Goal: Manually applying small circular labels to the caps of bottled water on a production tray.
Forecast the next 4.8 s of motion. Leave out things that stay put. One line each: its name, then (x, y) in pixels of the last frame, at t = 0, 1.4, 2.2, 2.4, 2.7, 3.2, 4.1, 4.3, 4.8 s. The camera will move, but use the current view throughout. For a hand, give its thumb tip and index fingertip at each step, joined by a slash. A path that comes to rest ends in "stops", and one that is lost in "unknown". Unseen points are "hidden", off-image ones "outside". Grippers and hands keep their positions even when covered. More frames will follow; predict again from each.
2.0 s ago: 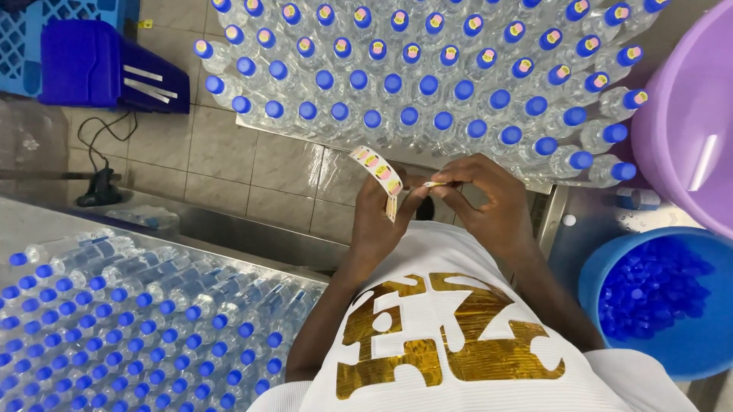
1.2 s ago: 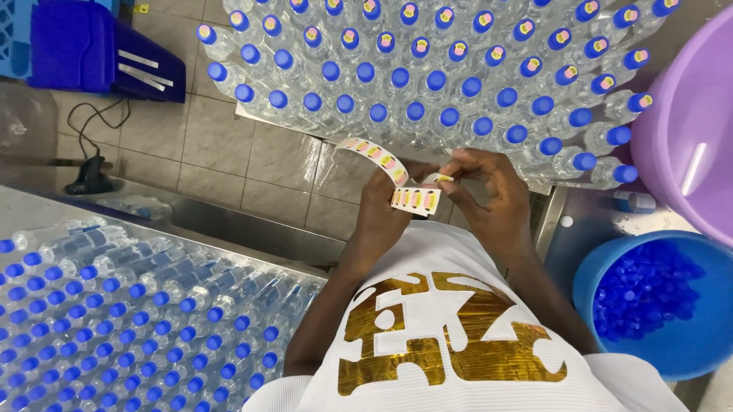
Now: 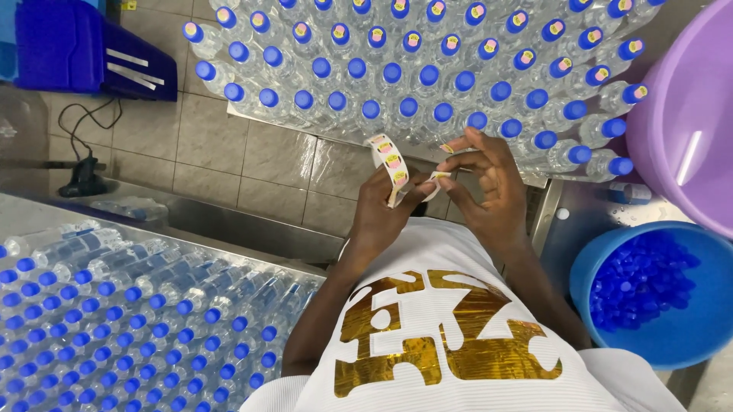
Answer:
white strip of round labels: (395, 168) (406, 178) (392, 179) (393, 178) (394, 178) (393, 177) (393, 176) (387, 178) (387, 175)
round pink and yellow label: (448, 149) (491, 129) (674, 92) (674, 91) (672, 91) (716, 89) hidden hidden hidden
round pink and yellow label: (442, 174) (462, 169) (644, 113) (642, 113) (640, 115) (674, 105) (614, 81) stops
round pink and yellow label: hidden (451, 186) (632, 125) (631, 125) (630, 125) (633, 123) (588, 106) stops
left hand: (435, 188)/(429, 182) (445, 196)/(438, 194) (432, 190)/(415, 192) (429, 189)/(413, 192) (432, 188)/(413, 195) (432, 187)/(414, 191) (428, 186)/(410, 192) stops
right hand: (441, 179)/(470, 127) (456, 186)/(486, 143) (627, 121)/(680, 95) (627, 121)/(679, 93) (627, 120)/(672, 94) (635, 110)/(678, 86) (592, 101)/(629, 69) (587, 101)/(625, 70) (587, 103)/(613, 72)

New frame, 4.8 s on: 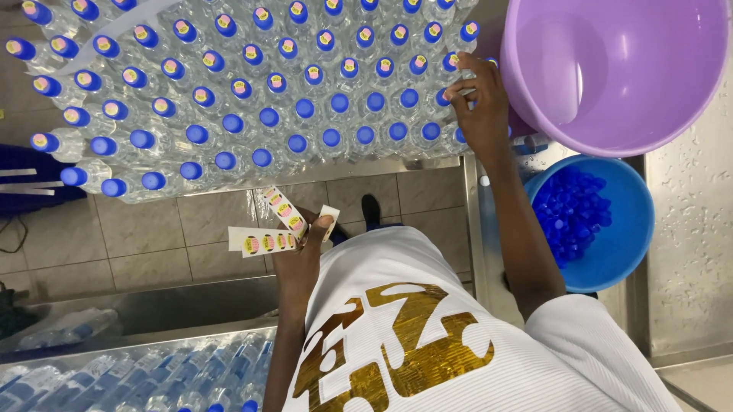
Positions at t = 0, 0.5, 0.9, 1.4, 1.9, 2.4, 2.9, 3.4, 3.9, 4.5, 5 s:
white strip of round labels: (291, 221) (289, 221) (292, 222) (284, 227) (278, 232) (284, 232) (281, 232) (280, 235) (280, 230) (280, 226) (278, 223)
round pink and yellow label: (448, 95) (443, 92) (446, 80) (407, 100) (405, 98) (403, 96) (385, 89) (372, 99) (371, 100) (371, 99) (359, 111)
left hand: (328, 216)/(317, 227) (327, 218)/(316, 227) (328, 218)/(317, 229) (320, 221)/(309, 231) (314, 225)/(304, 237) (319, 224)/(311, 239) (322, 230)/(313, 235) (319, 232)/(313, 241) (318, 227)/(313, 232) (315, 221)/(307, 232) (326, 216)/(311, 228)
right hand: (450, 91)/(457, 60) (448, 89)/(449, 58) (444, 74)/(469, 38) (408, 94)/(416, 65) (406, 93)/(412, 64) (402, 92)/(408, 56) (383, 89)/(384, 77) (373, 96)/(370, 91) (370, 97)/(369, 91) (364, 89)/(373, 93) (325, 226)/(316, 200)

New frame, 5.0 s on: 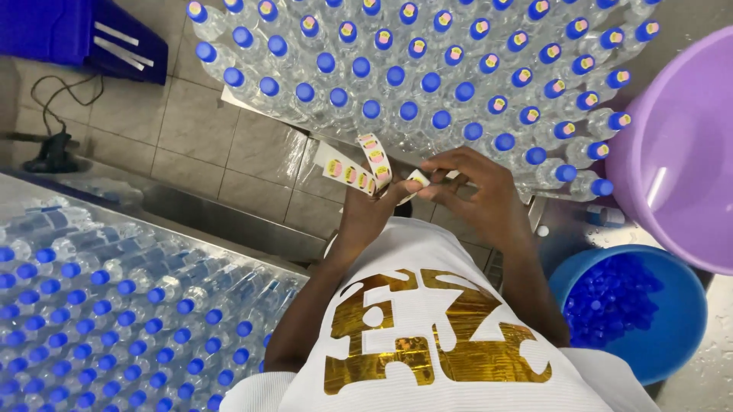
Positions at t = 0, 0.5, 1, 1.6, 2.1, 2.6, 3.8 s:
round pink and yellow label: hidden hidden hidden (432, 165) (434, 142) (447, 118) (460, 108)
round pink and yellow label: hidden hidden hidden hidden (424, 171) (441, 131) (429, 145)
left hand: (424, 183)/(400, 189) (421, 178)/(419, 164) (426, 178)/(411, 176) (420, 175)/(422, 172) (421, 183)/(404, 184) (422, 173)/(425, 157) (422, 183)/(410, 190)
right hand: (421, 191)/(424, 164) (427, 177)/(432, 161) (428, 170)/(434, 168) (430, 167)/(447, 133) (428, 171)/(455, 124) (431, 164)/(455, 116) (425, 178)/(464, 117)

